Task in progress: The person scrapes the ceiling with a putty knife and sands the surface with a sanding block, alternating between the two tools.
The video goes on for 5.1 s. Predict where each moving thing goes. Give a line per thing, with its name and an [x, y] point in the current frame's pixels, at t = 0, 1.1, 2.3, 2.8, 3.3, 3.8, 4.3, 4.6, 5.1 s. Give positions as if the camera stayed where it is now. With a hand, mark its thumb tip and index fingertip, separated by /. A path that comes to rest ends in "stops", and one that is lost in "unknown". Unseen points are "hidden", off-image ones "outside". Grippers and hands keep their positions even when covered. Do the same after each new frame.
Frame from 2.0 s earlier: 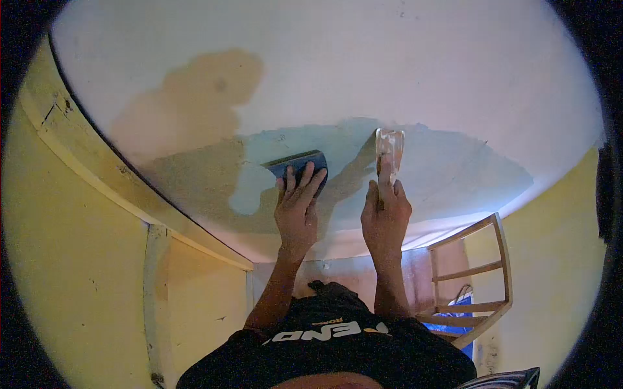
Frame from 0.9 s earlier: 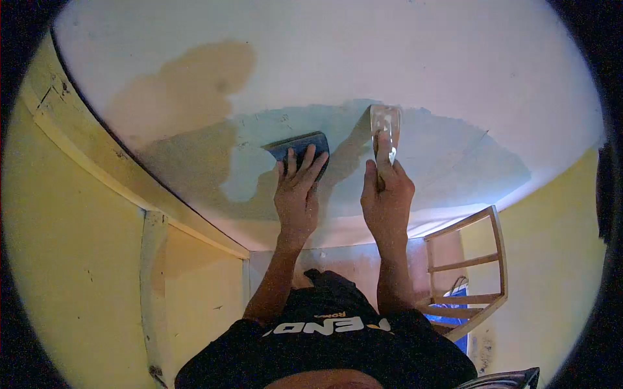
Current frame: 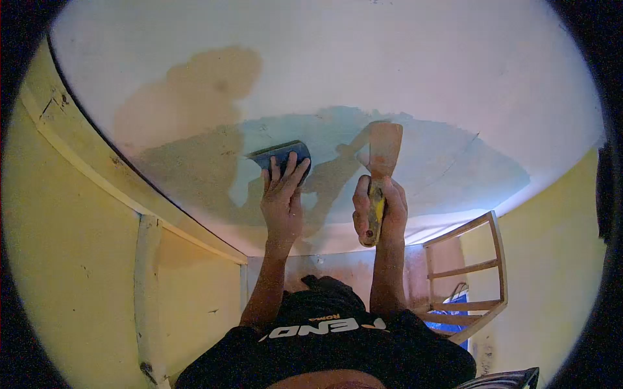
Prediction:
dark blue folded sandpaper: [281, 160] [284, 160] [307, 143] stops
left hand: [296, 185]/[304, 160] [299, 180]/[303, 158] [324, 172]/[338, 141] unknown
right hand: [390, 176]/[366, 190] [376, 152]/[359, 177] [374, 152]/[362, 177] [373, 147]/[357, 176] [375, 152]/[362, 175] [374, 152]/[360, 174] [380, 151]/[364, 179] [375, 153]/[360, 181] [372, 155]/[356, 181]

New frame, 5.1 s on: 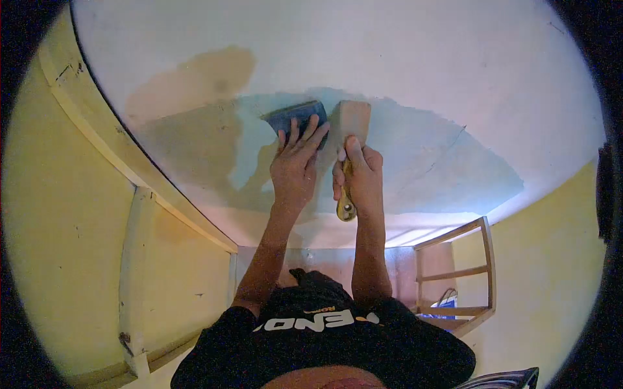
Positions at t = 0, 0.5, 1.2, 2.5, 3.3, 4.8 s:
dark blue folded sandpaper: [297, 123] [298, 122] [298, 123] [299, 122] [298, 123] [330, 107]
yellow-handled putty knife: [349, 155] [354, 154] [351, 150] [352, 150] [347, 146] [395, 183]
left hand: [316, 150]/[325, 124] [313, 148]/[324, 121] [313, 146]/[323, 121] [316, 149]/[324, 123] [315, 149]/[327, 123] [344, 135]/[358, 109]
right hand: [355, 135]/[340, 159] [354, 128]/[342, 152] [351, 126]/[339, 151] [353, 128]/[338, 152] [351, 129]/[338, 154] [391, 173]/[385, 189]

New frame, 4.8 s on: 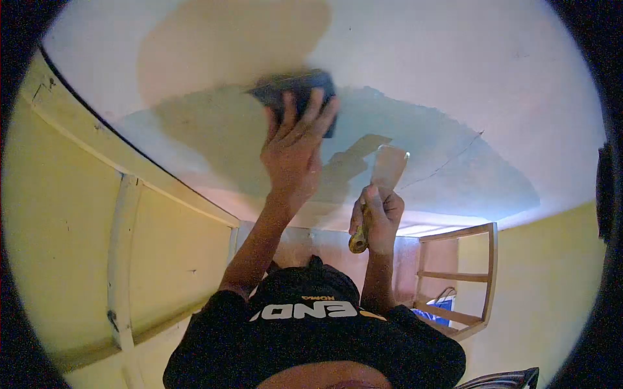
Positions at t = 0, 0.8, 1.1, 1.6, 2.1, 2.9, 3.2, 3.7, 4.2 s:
dark blue folded sandpaper: [297, 97] [306, 106] [289, 107] [333, 101] [336, 101] [322, 99] [328, 102] [326, 101] [320, 102]
yellow-handled putty knife: [378, 194] [413, 191] [501, 242] [496, 263] [482, 290] [490, 294] [487, 295] [490, 291] [473, 297]
left hand: [317, 131]/[333, 99] [325, 134]/[336, 107] [315, 138]/[321, 106] [352, 132]/[370, 104] [353, 134]/[370, 105] [345, 128]/[352, 102] [352, 130]/[356, 103] [347, 131]/[355, 105] [340, 133]/[351, 104]
right hand: [373, 183]/[364, 200] [402, 190]/[399, 197] [509, 262]/[496, 247] [528, 284]/[518, 270] [513, 253]/[521, 261] [511, 255]/[532, 245] [513, 254]/[532, 250] [540, 312]/[519, 315] [523, 332]/[532, 329]

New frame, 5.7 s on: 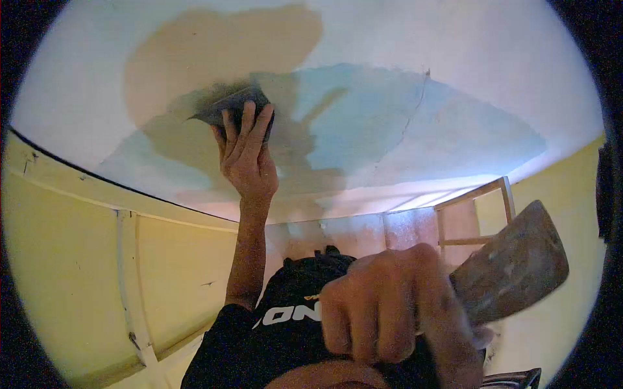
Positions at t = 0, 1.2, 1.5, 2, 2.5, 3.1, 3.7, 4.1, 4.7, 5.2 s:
dark blue folded sandpaper: [236, 107] [237, 113] [237, 120] [258, 123] [253, 122] [225, 164] [210, 190] [198, 188] [206, 188] [202, 192]
yellow-handled putty knife: [458, 297] [351, 194] [355, 199] [353, 203] [344, 194] [312, 191] [248, 149] [235, 146] stops
left hand: [263, 135]/[265, 107] [258, 136]/[263, 105] [258, 142]/[261, 115] [272, 144]/[282, 117] [271, 141]/[277, 115] [238, 189]/[238, 172] [210, 217]/[209, 202] [202, 213]/[202, 200] stops
right hand: [492, 327]/[466, 382] [334, 196]/[328, 198] [344, 198]/[339, 200] [345, 200]/[339, 212] [335, 193]/[331, 197] [312, 187]/[306, 185] [241, 133]/[244, 146] [231, 131]/[230, 147] [235, 127]/[232, 146] [231, 133]/[231, 153]

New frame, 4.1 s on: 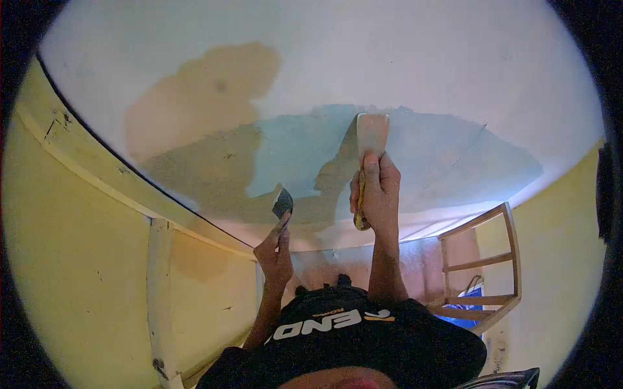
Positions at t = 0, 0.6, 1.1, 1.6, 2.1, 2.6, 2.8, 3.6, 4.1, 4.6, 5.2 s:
dark blue folded sandpaper: [282, 202] [292, 203] [288, 206] [284, 190] [350, 149] [313, 221] [329, 234] [320, 134] stops
yellow-handled putty knife: [369, 163] [374, 160] [370, 160] [381, 192] [389, 234] [403, 214] [405, 218] [380, 161] stops
left hand: [286, 229]/[284, 216] [292, 231]/[293, 216] [289, 232]/[289, 217] [297, 222]/[299, 205] [362, 182]/[377, 157] [296, 221]/[302, 207] [299, 232]/[316, 227] [326, 164]/[340, 139] [326, 161]/[340, 139] stops
right hand: [371, 149]/[358, 163] [375, 147]/[361, 163] [371, 151]/[360, 168] [380, 181]/[369, 187] [386, 236]/[384, 221] [411, 217]/[395, 206] [400, 223]/[405, 191] [367, 176]/[375, 147] [370, 170]/[381, 140] [373, 173]/[387, 135] [372, 172]/[383, 135]

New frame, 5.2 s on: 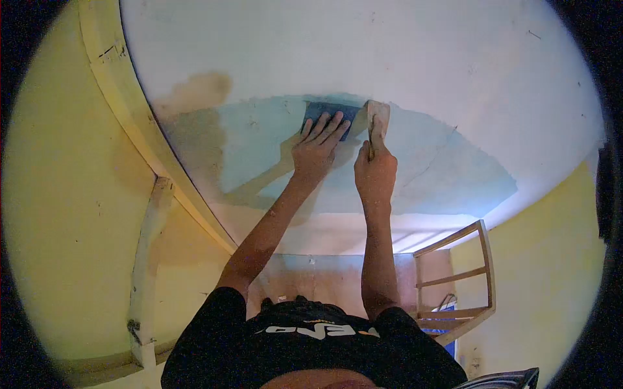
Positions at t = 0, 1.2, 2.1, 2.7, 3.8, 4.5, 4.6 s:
dark blue folded sandpaper: [328, 120] [322, 127] stops
yellow-handled putty knife: [376, 137] [363, 136] [353, 132] [358, 129] [377, 136] [370, 138] [371, 140]
left hand: [333, 140]/[345, 121] [328, 150]/[338, 130] stops
right hand: [366, 146]/[376, 120] [355, 148]/[364, 124] [344, 145]/[355, 116] [348, 137]/[357, 112] [367, 147]/[379, 120] [361, 149]/[372, 124] [362, 148]/[373, 122]

